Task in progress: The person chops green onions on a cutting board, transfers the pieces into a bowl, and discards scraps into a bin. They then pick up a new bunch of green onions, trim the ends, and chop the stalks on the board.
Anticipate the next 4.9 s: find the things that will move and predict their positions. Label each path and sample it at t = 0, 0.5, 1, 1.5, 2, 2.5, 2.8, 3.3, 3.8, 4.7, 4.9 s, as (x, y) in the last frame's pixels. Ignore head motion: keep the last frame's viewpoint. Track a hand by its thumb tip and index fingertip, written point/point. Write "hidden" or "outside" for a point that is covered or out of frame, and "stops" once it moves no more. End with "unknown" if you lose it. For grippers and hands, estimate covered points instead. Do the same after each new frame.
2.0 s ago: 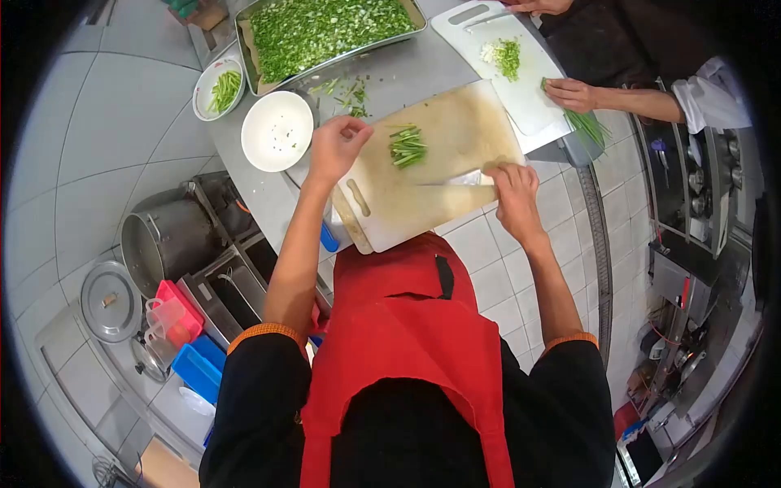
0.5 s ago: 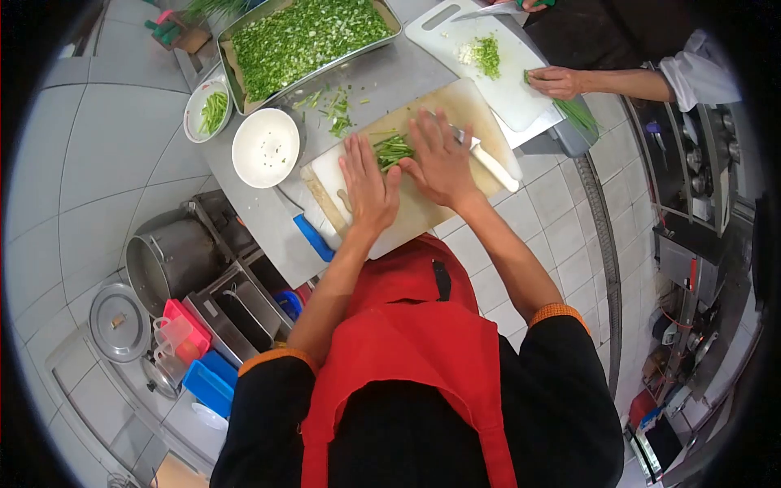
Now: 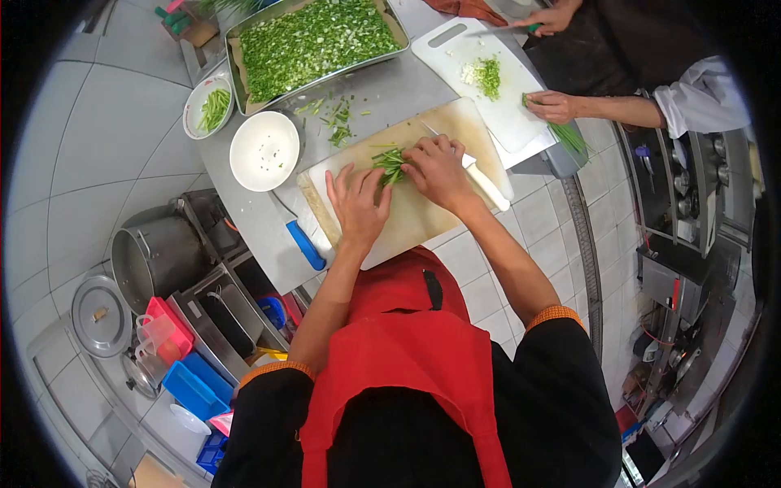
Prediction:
white-handled knife: (475, 171) (475, 171) (475, 171) (475, 171) (475, 171) (475, 171) (475, 171) (475, 171) (475, 171) (438, 204) (441, 208)
left hand: (387, 188)/(382, 170) (401, 193)/(375, 156) (396, 179)/(379, 149) (387, 171)/(372, 144) (396, 161)/(379, 138) (390, 182)/(385, 159) (393, 179)/(391, 169) (394, 175)/(393, 169) (394, 174)/(392, 167) (398, 186)/(398, 183) (398, 185)/(398, 180)
right hand: (407, 167)/(406, 159) (411, 162)/(396, 152) (416, 161)/(415, 144) (407, 165)/(399, 158) (408, 153)/(399, 132) (403, 177)/(397, 152) (408, 170)/(398, 164) (418, 156)/(412, 137) (407, 154)/(400, 136) (442, 226)/(442, 205) (435, 224)/(438, 210)

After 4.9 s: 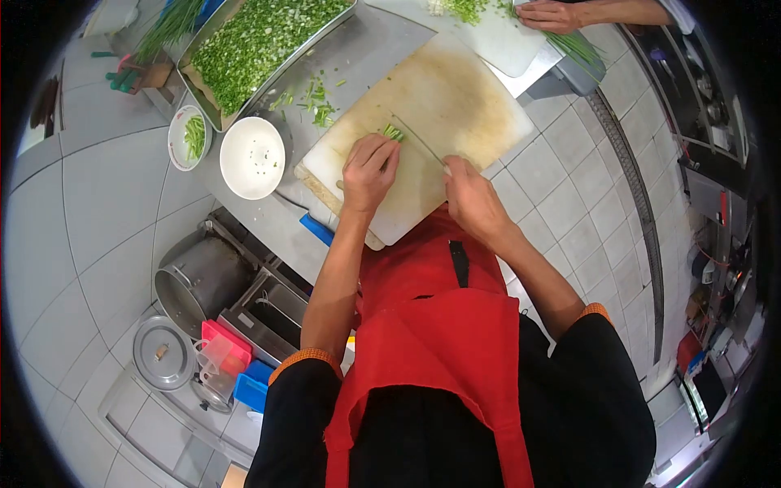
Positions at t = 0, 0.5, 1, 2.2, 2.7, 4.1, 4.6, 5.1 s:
white-handled knife: (443, 163) (435, 158) (458, 174) (458, 183) (446, 175) (440, 182) (450, 188) (434, 178)
right hand: (450, 179)/(449, 163) (451, 177)/(453, 167) (469, 196)/(471, 193) (468, 204)/(473, 199) (456, 195)/(461, 192) (457, 198)/(462, 194) (470, 208)/(474, 203) (452, 196)/(458, 193)

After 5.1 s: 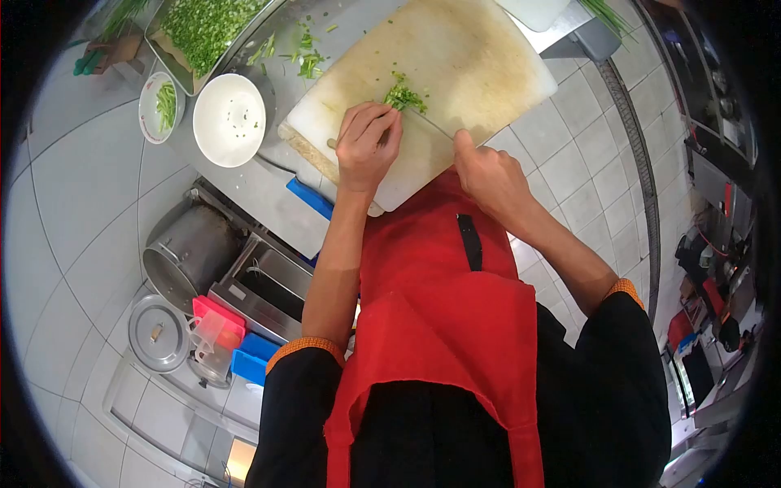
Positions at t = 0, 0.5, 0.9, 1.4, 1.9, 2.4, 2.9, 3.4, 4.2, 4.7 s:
white-handled knife: (454, 140) (448, 137) (463, 152) (463, 146) (449, 144) (436, 135) (467, 157) (432, 134) (450, 146) (451, 153)
right hand: (462, 158)/(470, 154) (459, 157)/(464, 152) (475, 172)/(480, 169) (467, 164)/(475, 159) (455, 161)/(462, 159) (448, 154)/(454, 151) (480, 175)/(488, 172) (447, 150)/(451, 147) (461, 164)/(466, 159) (462, 169)/(464, 164)

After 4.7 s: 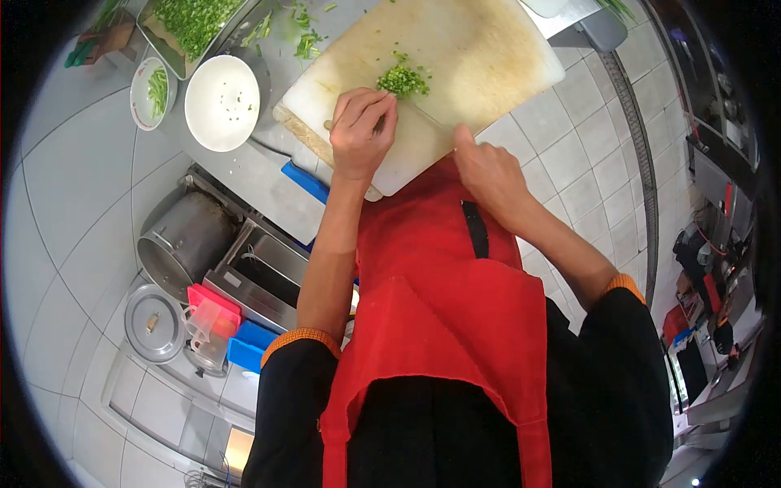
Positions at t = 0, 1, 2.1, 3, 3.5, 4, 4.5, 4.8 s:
white-handled knife: (454, 137) (435, 121) (431, 122) (459, 136) (477, 140) (491, 144) stops
left hand: (391, 100)/(392, 97) (389, 103)/(388, 99) (386, 105)/(387, 101) (379, 116)/(372, 109) (387, 108)/(377, 96) (328, 48)/(321, 39) (385, 124)/(380, 112) (326, 61)/(324, 58)
right hand: (465, 153)/(467, 148) (453, 141)/(456, 136) (447, 141)/(450, 137) (466, 155)/(473, 151) (483, 155)/(491, 157) (494, 160)/(504, 162) (493, 156)/(504, 159) (494, 154)/(506, 155)

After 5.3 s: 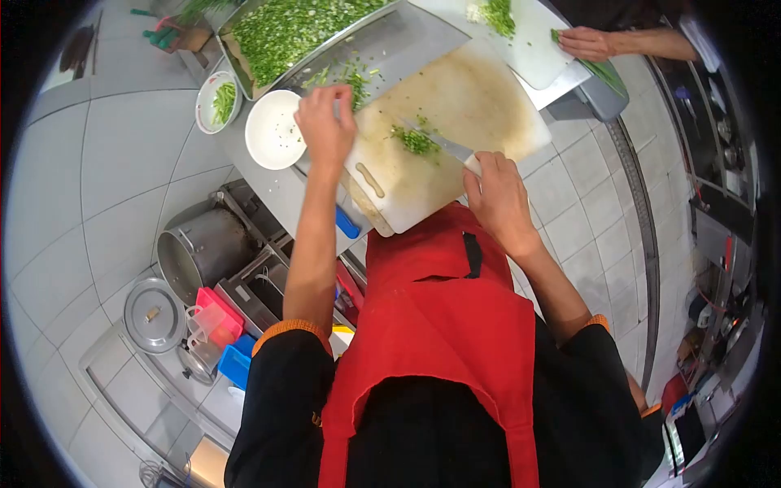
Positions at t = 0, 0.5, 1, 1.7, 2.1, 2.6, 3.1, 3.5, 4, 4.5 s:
small bunch of green onion stalks: (416, 140) (416, 140) (416, 140) (410, 126) (292, 23) hidden hidden hidden hidden hidden
white-handled knife: (470, 159) (439, 105) (529, 127) (586, 112) outside outside (449, 46) (321, 198) (300, 171) (258, 216)
stained white cutting board: (443, 134) (443, 134) (432, 137) (435, 128) (333, 30) (329, 35) (295, 107) (316, 196) (301, 176) (266, 216)
left hand: (348, 94)/(347, 94) (341, 117)/(346, 83) (364, 192)/(355, 186) (348, 178)/(336, 163) (239, 80)/(249, 78) (239, 95)/(248, 87) (220, 183)/(217, 163) (256, 274)/(250, 255) (235, 240)/(230, 222) (206, 274)/(205, 261)
right hand: (469, 171)/(479, 163) (449, 119)/(456, 112) (527, 130)/(546, 117) (565, 117)/(565, 132) outside outside (424, 54)/(438, 65) (337, 212)/(328, 194) (377, 60)/(379, 59) (302, 127)/(298, 116)

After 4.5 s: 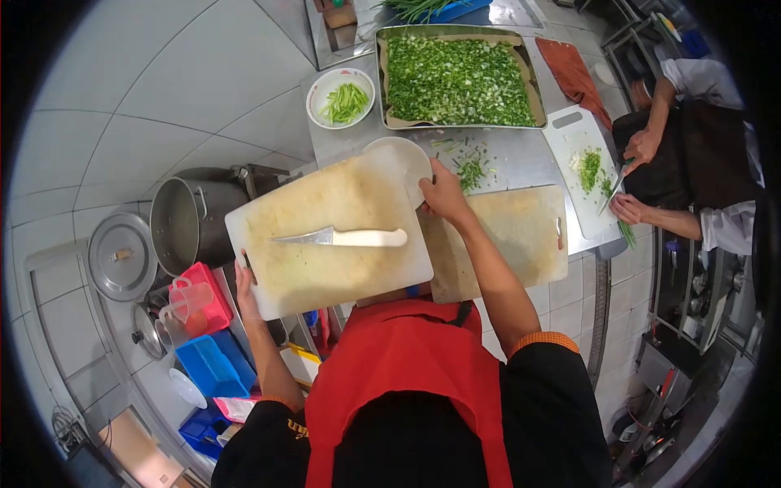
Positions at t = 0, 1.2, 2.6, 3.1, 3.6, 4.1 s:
white-handled knife: (338, 237) (407, 223) (534, 252) stops
stained white cutting board: (331, 235) (391, 219) (500, 254) stops
empty white bowl: (395, 171) (389, 158) (389, 158) (389, 182) (302, 220) (289, 218)
pile of green onion scraps: (470, 168) (470, 168) (470, 168) (454, 154) (442, 166) (412, 158)
left hand: (243, 263)/(241, 246) (302, 221)/(304, 202) (437, 274)/(421, 266) (367, 194)/(359, 183) (288, 239)/(282, 226) (277, 233)/(272, 221)
right hand: (421, 182)/(417, 167) (511, 202)/(492, 206) (553, 215)/(569, 208) (437, 160)/(481, 137) (473, 136)/(508, 129) (421, 151)/(439, 138)

